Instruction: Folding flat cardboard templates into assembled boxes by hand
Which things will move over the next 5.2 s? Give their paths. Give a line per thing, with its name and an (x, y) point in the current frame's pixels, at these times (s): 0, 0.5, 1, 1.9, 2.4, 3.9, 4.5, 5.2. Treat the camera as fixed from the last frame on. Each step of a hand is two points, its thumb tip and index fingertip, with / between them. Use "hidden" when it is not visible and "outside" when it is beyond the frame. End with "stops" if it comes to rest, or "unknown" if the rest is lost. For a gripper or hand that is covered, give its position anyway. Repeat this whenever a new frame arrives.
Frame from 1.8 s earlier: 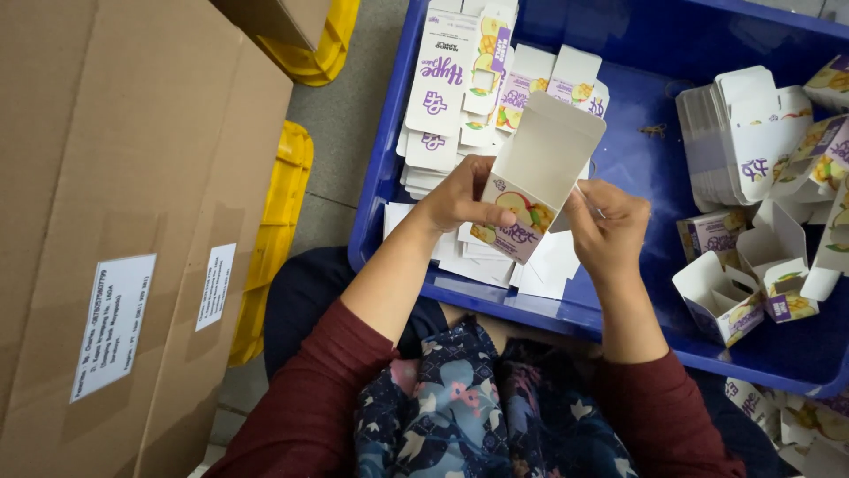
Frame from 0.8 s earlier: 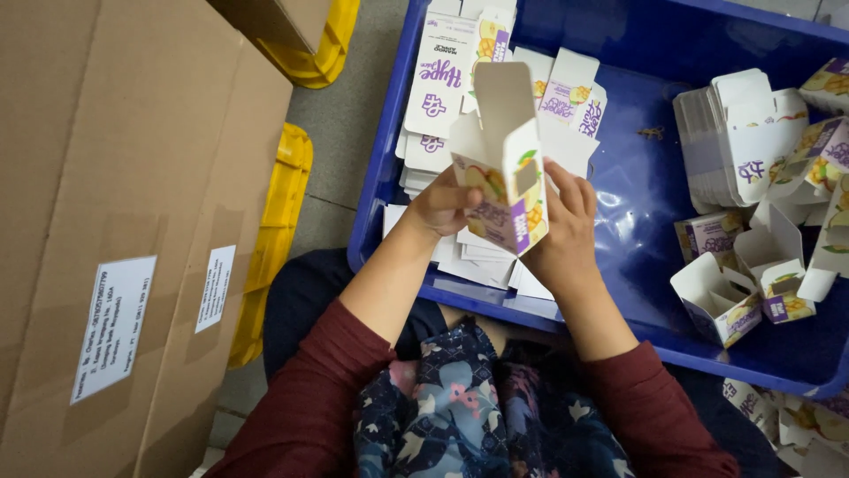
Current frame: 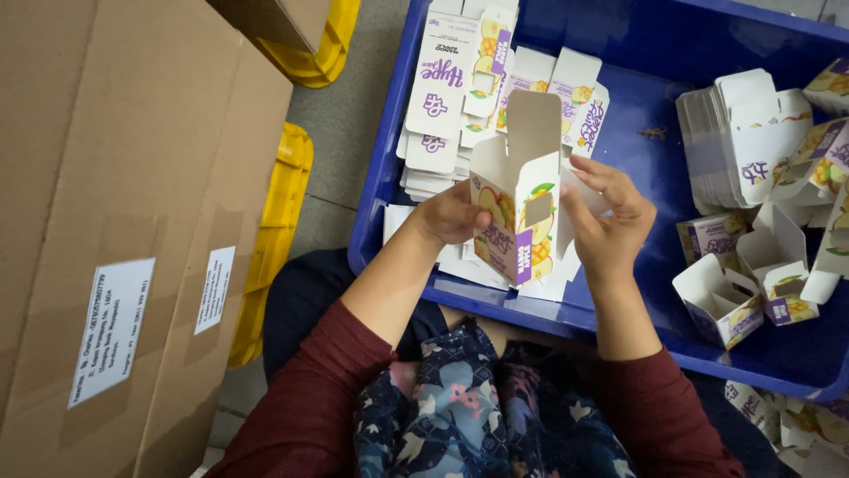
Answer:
fruit-printed small carton: (517, 206) (508, 192) (516, 206) (522, 190) (543, 208) (543, 198) (537, 180) (539, 210)
white cardboard insert: (581, 197) (569, 175) (572, 186) (575, 180) hidden (621, 246) (593, 206) (596, 213)
left hand: (486, 223)/(513, 201) (479, 214)/(506, 176) (485, 230)/(516, 189) (499, 210)/(519, 180) (529, 248)/(541, 202) (535, 238)/(535, 167) (540, 207)/(532, 151) (529, 248)/(545, 174)
right hand: (557, 185)/(573, 178) (560, 190)/(550, 193) (545, 195)/(551, 192) (564, 186)/(571, 200) (567, 188)/(540, 202) (638, 283)/(619, 222) (582, 232)/(615, 203) (624, 229)/(624, 214)

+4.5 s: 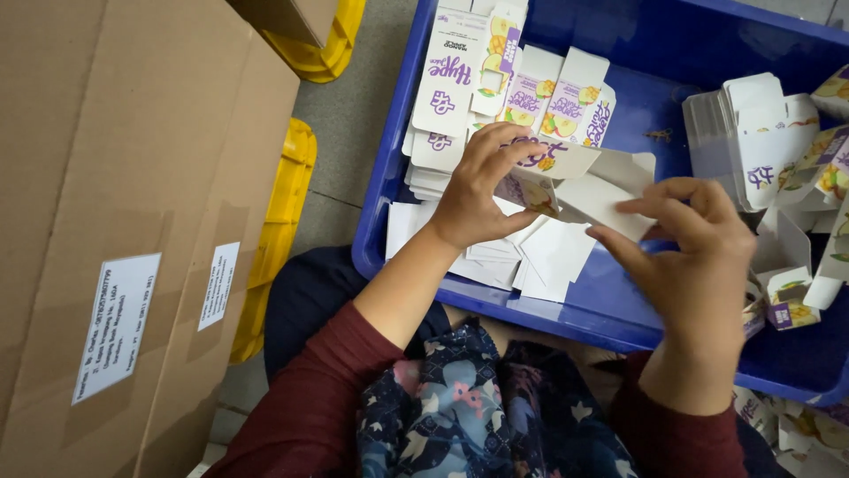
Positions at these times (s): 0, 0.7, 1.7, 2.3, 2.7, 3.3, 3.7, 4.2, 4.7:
fruit-printed small carton: (547, 179) (548, 209) (540, 232) (539, 236) (562, 200) (536, 210) (540, 209) (544, 196) (542, 195)
white cardboard insert: (604, 206) (605, 214) (586, 225) hidden hidden hidden hidden hidden hidden
left hand: (548, 207)/(542, 150) (537, 247)/(553, 173) (533, 258)/(552, 207) (538, 256)/(551, 213) (518, 175)/(549, 160) (489, 152)/(539, 171) (496, 158)/(542, 175) (515, 141)/(536, 182) (513, 140)/(533, 176)
right hand: (591, 232)/(625, 204) (632, 230)/(633, 215) (591, 248)/(582, 232) (579, 251)/(568, 236) (617, 207)/(606, 224) (562, 254)/(542, 254) (571, 246)/(556, 262) (566, 218)/(570, 242) (558, 227)/(565, 237)

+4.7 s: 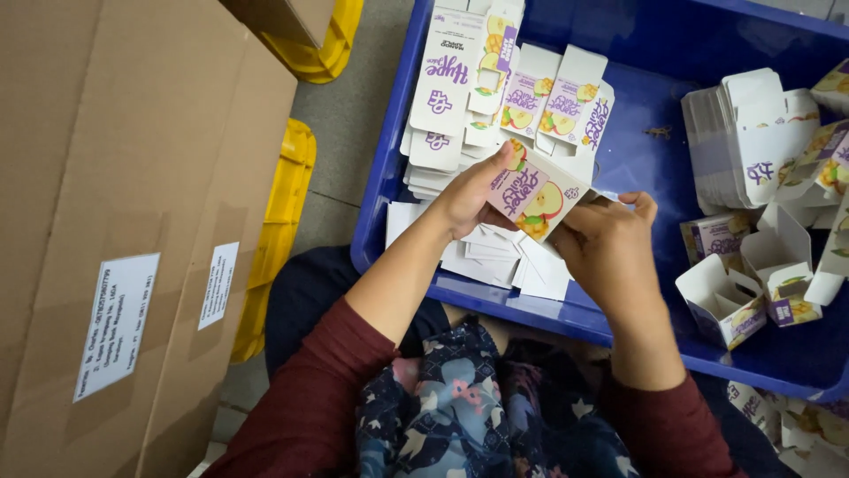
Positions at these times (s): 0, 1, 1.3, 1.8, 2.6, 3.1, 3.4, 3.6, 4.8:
fruit-printed small carton: (537, 193) (577, 168) (779, 155) hidden hidden hidden hidden hidden hidden
fruit-printed Hype carton template: (462, 72) (462, 72) (462, 72) (462, 72) (462, 72) (454, 67) (446, 70) (456, 64) (562, 188)
left hand: (506, 138)/(528, 173) (512, 169)/(534, 131) (519, 153)/(515, 137) (509, 143)/(490, 154) (442, 123)/(471, 133) (401, 125)/(458, 123) (399, 127)/(453, 122) (410, 131)/(455, 119) (524, 180)/(532, 183)
right hand: (553, 224)/(561, 234) (584, 206)/(618, 181) (722, 213)/(736, 201) unknown

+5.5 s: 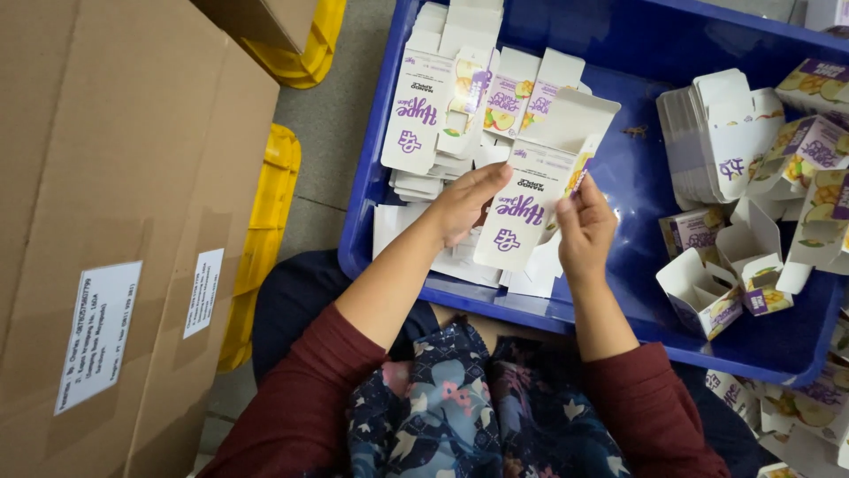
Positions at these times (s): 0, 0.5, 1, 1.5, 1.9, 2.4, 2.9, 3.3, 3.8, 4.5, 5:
fruit-printed Hype carton template: (537, 193) (535, 203) (528, 202) (528, 206) (529, 224) (525, 230) (524, 231) (522, 231) (520, 228) (525, 229) (514, 229)
left hand: (505, 171)/(520, 176) (532, 195)/(514, 152) (536, 201)/(531, 133) (539, 211)/(537, 151) (540, 218)/(539, 167) (541, 220)/(547, 181) (543, 228)/(546, 164) (544, 233)/(549, 161) (540, 225)/(547, 158) (546, 231)/(553, 158) (541, 231)/(551, 164)
right hand: (565, 198)/(578, 164) (539, 215)/(544, 202) (523, 220)/(545, 202) (550, 217)/(586, 154) (554, 213)/(570, 190) (593, 190)/(609, 184) (586, 200)/(594, 182) (571, 206)/(583, 194) (570, 207)/(576, 193) (547, 216)/(560, 179) (538, 220)/(544, 186)

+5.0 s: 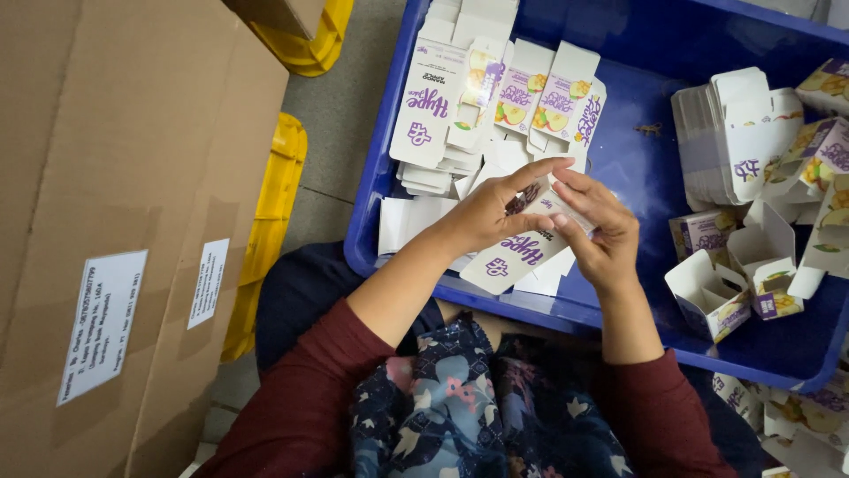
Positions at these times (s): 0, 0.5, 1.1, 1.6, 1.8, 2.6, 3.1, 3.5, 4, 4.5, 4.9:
fruit-printed Hype carton template: (533, 228) (539, 223) (595, 169) (546, 141) (531, 137) (502, 121) (498, 117) (491, 112) (489, 114) (549, 165) (535, 154)
white cardboard insert: hidden hidden hidden hidden hidden hidden hidden (539, 174) (559, 146) (545, 243) (576, 204)
flat white card: hidden hidden (548, 244) (548, 244) (548, 244) (556, 192) (511, 233) (500, 252) stops
left hand: (555, 230)/(567, 161) (552, 207)/(563, 152) (553, 203)/(534, 122) (532, 169)/(511, 127) (522, 155)/(495, 116) (462, 130)/(484, 118) (460, 131)/(480, 118) (452, 127)/(469, 109) (456, 130)/(473, 112) (506, 162)/(526, 155) (489, 154)/(522, 151)
right hand: (551, 219)/(559, 184) (567, 214)/(583, 173) (579, 208)/(601, 196) (577, 201)/(575, 188) (542, 256)/(551, 213) (582, 212)/(597, 173) (548, 226)/(547, 224) (539, 179)/(534, 151) (561, 161)/(587, 159) (527, 245)/(545, 222) (570, 205)/(614, 171)

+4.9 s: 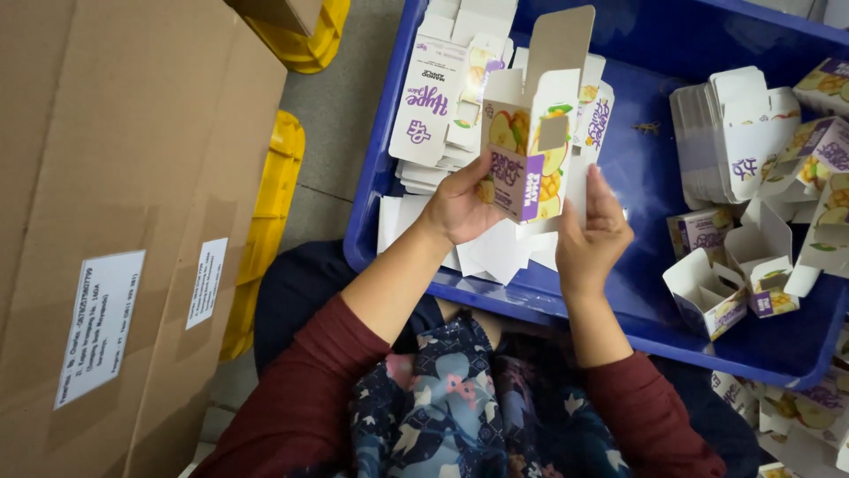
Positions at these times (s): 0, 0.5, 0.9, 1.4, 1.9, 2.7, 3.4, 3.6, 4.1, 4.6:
fruit-printed Hype carton template: (531, 149) (515, 135) (513, 138) (512, 133) (528, 132) (550, 187) (550, 180) (543, 170) (535, 155) (551, 176)
white cardboard insert: (573, 199) (523, 224) (559, 207) (555, 186) (619, 165) (668, 182) (643, 196) (634, 195) (635, 201) (615, 206)
left hand: (484, 149)/(518, 145) (469, 146)/(509, 140) (470, 141)/(509, 131) (465, 139)/(509, 129) (498, 157)/(509, 117) (522, 167)/(531, 152) (521, 187)/(527, 141) (506, 157)/(518, 134) (496, 156)/(488, 91) (523, 169)/(526, 122)
right hand: (566, 200)/(610, 165) (499, 223)/(512, 187) (527, 202)/(537, 195) (527, 203)/(541, 196) (625, 181)/(645, 161) (682, 180)/(715, 162) (662, 187)/(677, 169) (667, 193)/(669, 177) (684, 202)/(683, 193) (631, 205)/(634, 194)

